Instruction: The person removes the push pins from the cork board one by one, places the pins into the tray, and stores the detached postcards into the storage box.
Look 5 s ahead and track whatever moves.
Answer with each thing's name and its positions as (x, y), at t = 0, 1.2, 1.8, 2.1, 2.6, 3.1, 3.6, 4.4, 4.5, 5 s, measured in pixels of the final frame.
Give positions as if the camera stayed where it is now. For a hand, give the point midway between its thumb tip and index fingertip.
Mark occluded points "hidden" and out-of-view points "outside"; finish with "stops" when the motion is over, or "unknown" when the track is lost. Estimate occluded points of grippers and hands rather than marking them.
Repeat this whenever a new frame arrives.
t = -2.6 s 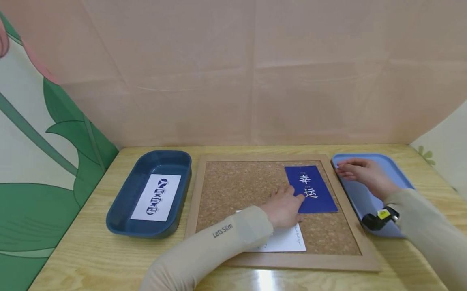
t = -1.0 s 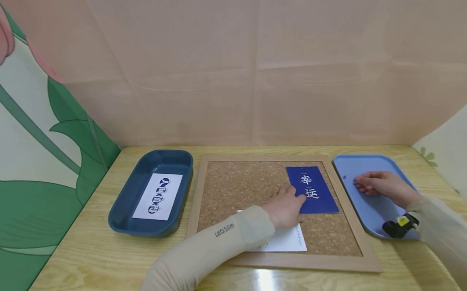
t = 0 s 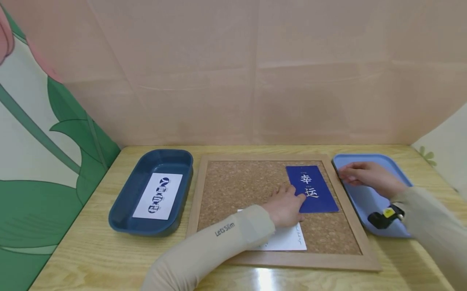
left hand: (315, 207) (315, 207) (315, 208) (315, 207) (315, 207) (312, 206) (290, 198) (264, 190) (258, 188) (232, 181)
right hand: (349, 171) (331, 168) (329, 166) (329, 167) (326, 171) stops

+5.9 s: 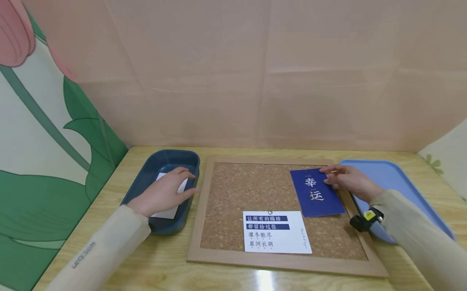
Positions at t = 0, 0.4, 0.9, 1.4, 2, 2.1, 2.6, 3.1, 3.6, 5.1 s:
dark blue postcard with white Chinese characters: (317, 192) (317, 193) (317, 193) (316, 193) (316, 193) (317, 192) (316, 192) (316, 192) (316, 192) (298, 179)
left hand: (204, 184) (191, 184) (175, 182) (160, 182) (149, 184) (148, 184) (146, 184) (144, 184) stops
right hand: (331, 176) (331, 176) (331, 176) (331, 177) (331, 176) (331, 176) (331, 176) (331, 175) (332, 174) (313, 162)

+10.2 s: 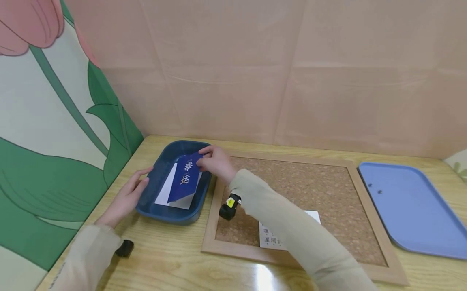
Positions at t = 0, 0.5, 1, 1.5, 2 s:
right hand: (206, 158) (202, 159) (198, 162) (205, 161) (216, 161)

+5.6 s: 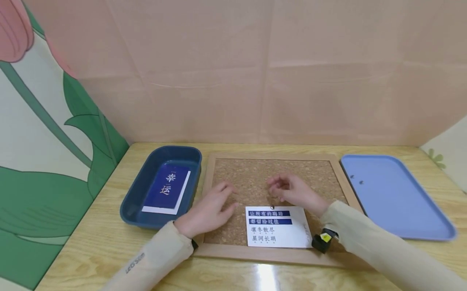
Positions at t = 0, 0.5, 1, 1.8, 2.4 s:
left hand: (247, 199) (252, 209) (255, 223) (257, 234) (260, 234)
right hand: (278, 189) (279, 196) (282, 201) (282, 205) (282, 206)

